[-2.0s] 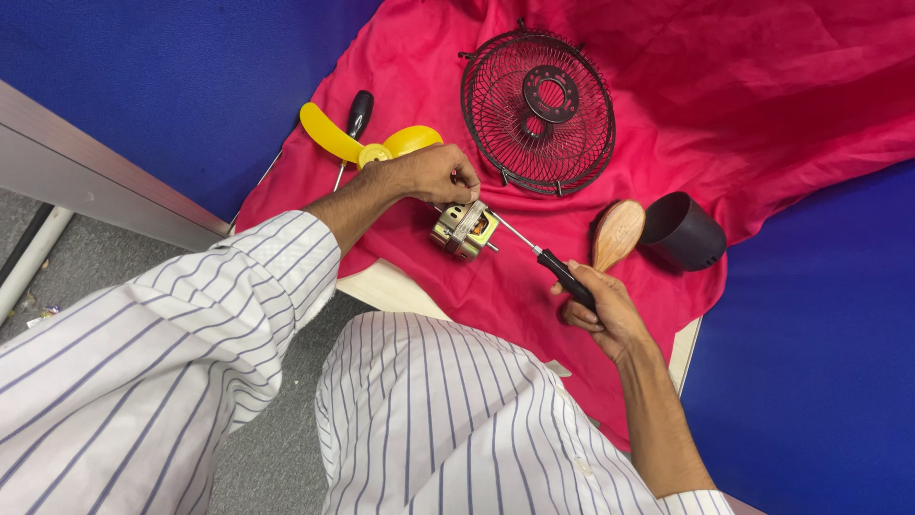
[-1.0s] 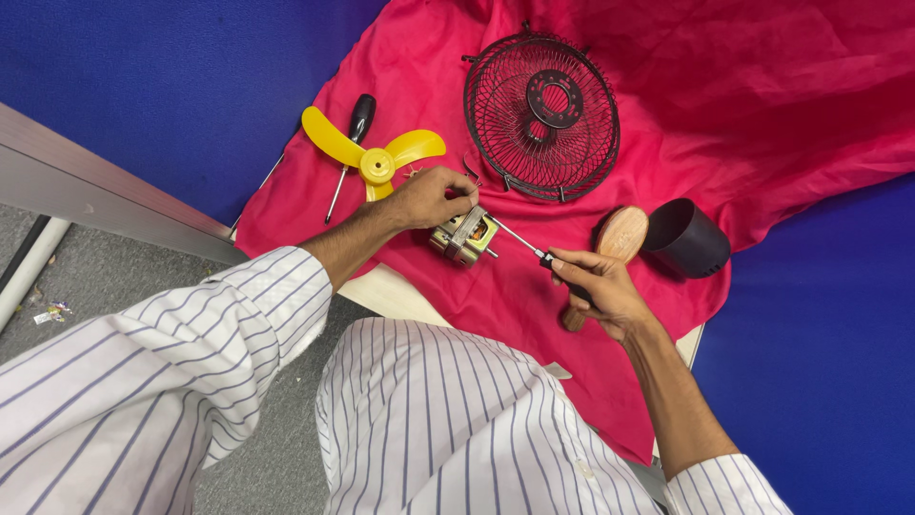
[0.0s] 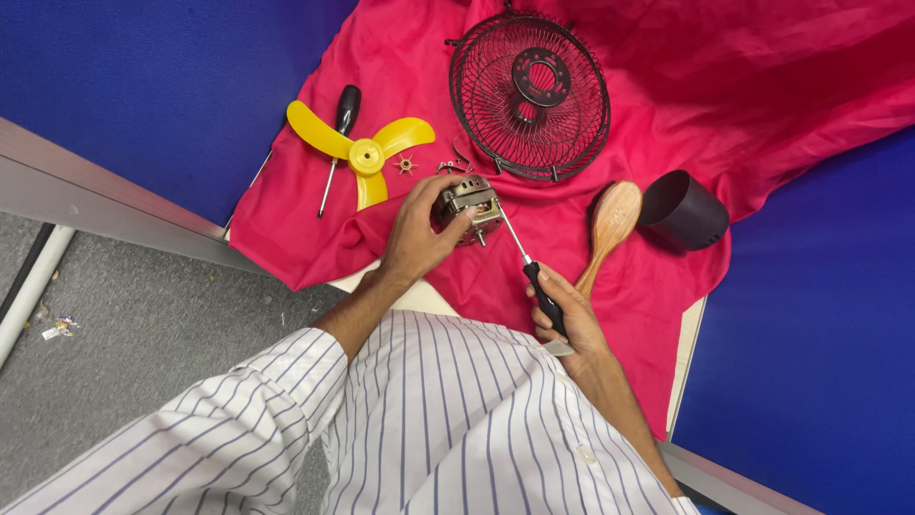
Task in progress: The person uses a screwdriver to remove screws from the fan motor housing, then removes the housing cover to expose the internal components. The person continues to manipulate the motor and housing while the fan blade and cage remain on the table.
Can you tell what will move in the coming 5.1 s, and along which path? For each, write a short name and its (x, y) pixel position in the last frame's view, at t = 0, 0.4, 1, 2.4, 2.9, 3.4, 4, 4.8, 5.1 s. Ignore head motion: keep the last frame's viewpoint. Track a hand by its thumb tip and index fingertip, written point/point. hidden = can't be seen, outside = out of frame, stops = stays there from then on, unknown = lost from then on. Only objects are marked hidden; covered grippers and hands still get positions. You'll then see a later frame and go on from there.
metal fan motor: (469, 209) (472, 209) (475, 207) (501, 205) stops
black-handled screwdriver: (529, 266) (538, 278) (514, 274) (518, 285) stops
left hand: (468, 213)/(458, 180) (475, 215)/(465, 187) (461, 213)/(454, 188) (479, 219)/(478, 202) stops
right hand: (545, 277)/(531, 264) (545, 293)/(544, 275) (520, 306)/(524, 270) (518, 315)/(524, 288) (518, 312)/(520, 287) (524, 314)/(524, 290) (522, 312)/(522, 287) stops

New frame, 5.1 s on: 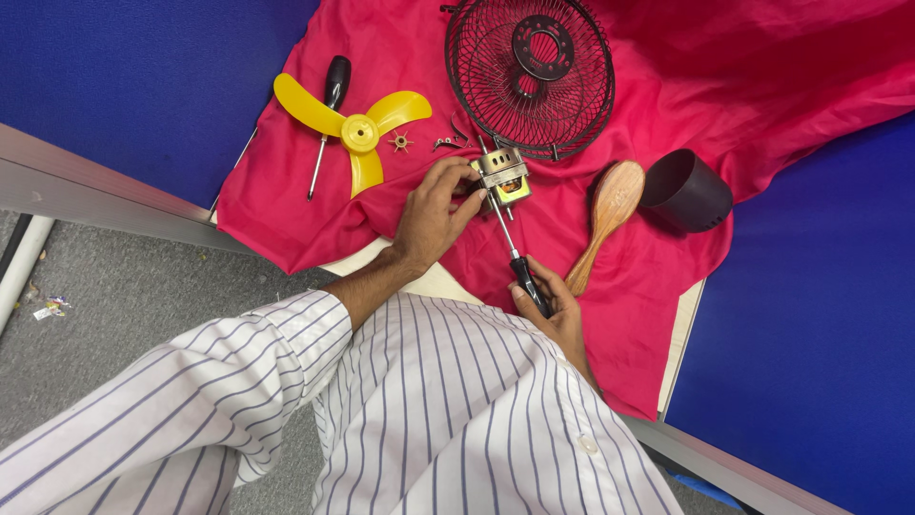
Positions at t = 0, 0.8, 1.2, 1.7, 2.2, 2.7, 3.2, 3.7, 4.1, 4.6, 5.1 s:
left hand: (480, 194)/(474, 172) (479, 187)/(475, 164) (476, 190)/(474, 171) (478, 190)/(477, 171) (490, 190)/(477, 179) (494, 192)/(478, 183) (494, 195)/(480, 182) stops
right hand: (515, 293)/(526, 260) (521, 281)/(520, 257) (528, 278)/(532, 255) (523, 278)/(519, 261) (515, 287)/(521, 264) (522, 290)/(527, 266) (522, 292)/(525, 269) (525, 292)/(527, 270) (531, 288)/(526, 268) (532, 289)/(525, 272) (537, 283)/(520, 280)

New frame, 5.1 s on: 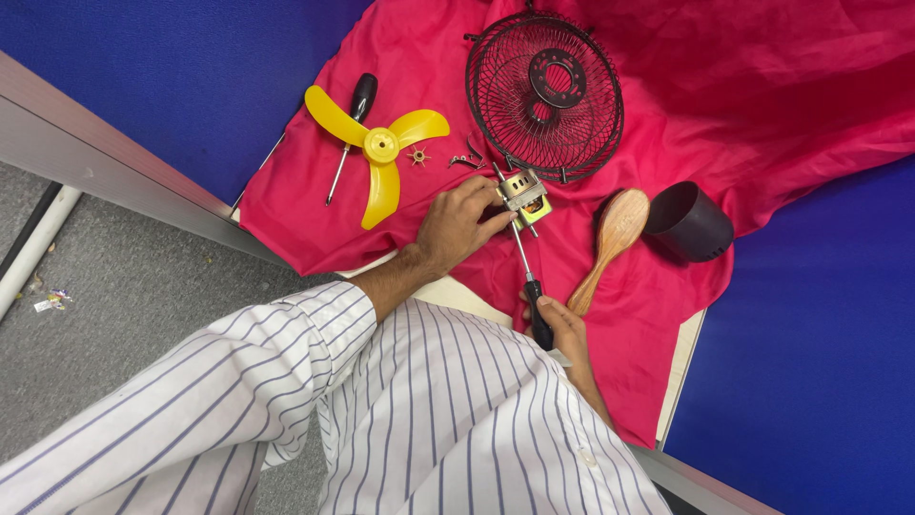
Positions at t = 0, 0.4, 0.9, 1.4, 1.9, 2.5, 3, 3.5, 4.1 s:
right hand: (543, 300)/(526, 296) (529, 306)/(531, 291) (531, 308)/(533, 292) (531, 308)/(532, 292) (532, 308)/(543, 285) stops

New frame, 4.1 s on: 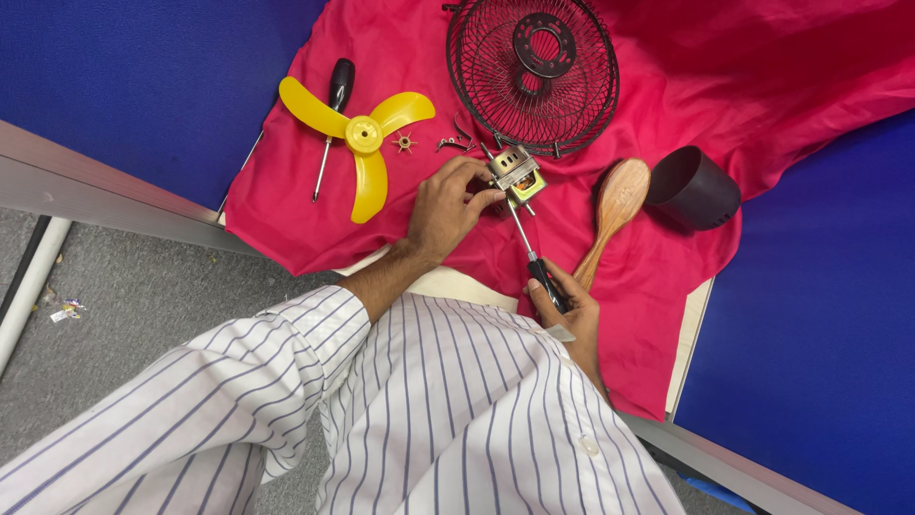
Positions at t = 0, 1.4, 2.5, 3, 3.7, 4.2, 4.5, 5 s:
black-handled screwdriver: (535, 260) (546, 255) (553, 258) (544, 263) (550, 253) stops
right hand: (532, 285)/(541, 260) (563, 273)/(554, 265) (567, 292)/(570, 278) (552, 299)/(559, 285) (583, 283)/(572, 277) (591, 281)/(574, 283) (580, 288)/(576, 274) (589, 288)/(578, 283)

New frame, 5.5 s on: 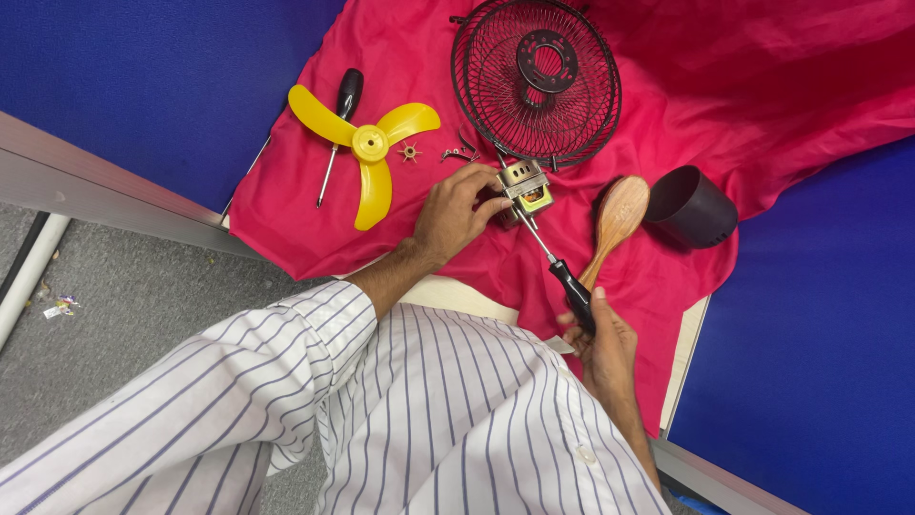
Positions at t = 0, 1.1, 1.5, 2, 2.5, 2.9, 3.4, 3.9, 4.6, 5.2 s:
right hand: (596, 297)/(573, 300) (595, 295)/(583, 282) (593, 298)/(579, 287) (585, 305)/(586, 287) (598, 297)/(581, 292) (593, 300)/(590, 291) (602, 298)/(594, 291) (605, 291)/(583, 285) (594, 299)/(595, 285) (600, 293)/(578, 287)

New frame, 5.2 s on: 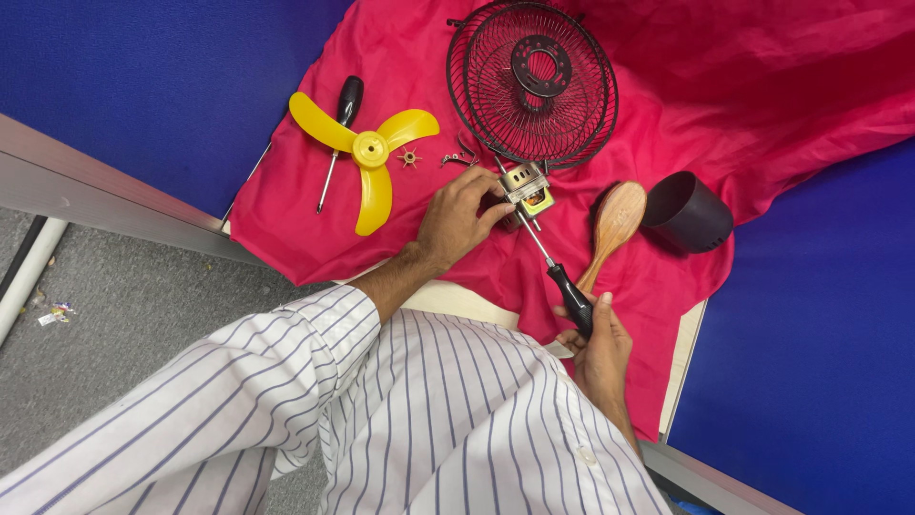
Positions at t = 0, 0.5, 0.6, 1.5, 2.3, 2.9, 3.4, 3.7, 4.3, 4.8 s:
left hand: (509, 209)/(495, 196) (510, 209)/(495, 195) (510, 207)/(494, 193) (511, 205)/(496, 193) (512, 205)/(498, 190) (515, 204)/(508, 179) (513, 200)/(507, 189) stops
right hand: (598, 297)/(576, 291) (593, 301)/(580, 288) (588, 306)/(588, 288) (592, 299)/(589, 288) (580, 303)/(588, 286) (565, 305)/(578, 284) (566, 303)/(569, 283) (571, 298)/(560, 286) (562, 290)/(569, 266) (548, 293)/(558, 265)

